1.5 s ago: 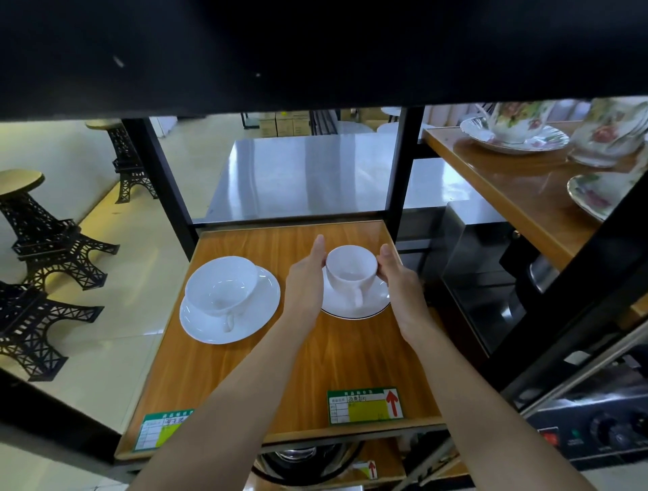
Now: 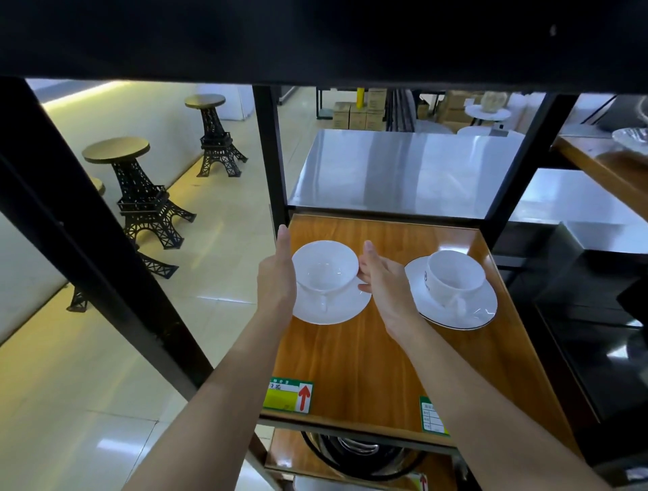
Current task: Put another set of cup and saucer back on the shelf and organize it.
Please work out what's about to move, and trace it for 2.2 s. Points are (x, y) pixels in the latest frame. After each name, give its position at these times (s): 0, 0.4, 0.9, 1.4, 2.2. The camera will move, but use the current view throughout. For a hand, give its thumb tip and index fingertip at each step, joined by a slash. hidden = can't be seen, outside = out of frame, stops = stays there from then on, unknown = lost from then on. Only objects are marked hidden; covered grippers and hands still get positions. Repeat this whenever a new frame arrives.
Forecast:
left hand: (282, 226)/(299, 260) (279, 233)/(297, 257) (281, 289)/(277, 284) (290, 284)/(289, 278) (291, 274)/(287, 277)
right hand: (364, 241)/(357, 267) (370, 246)/(360, 260) (360, 294)/(373, 287) (362, 302)/(365, 289) (367, 292)/(384, 281)

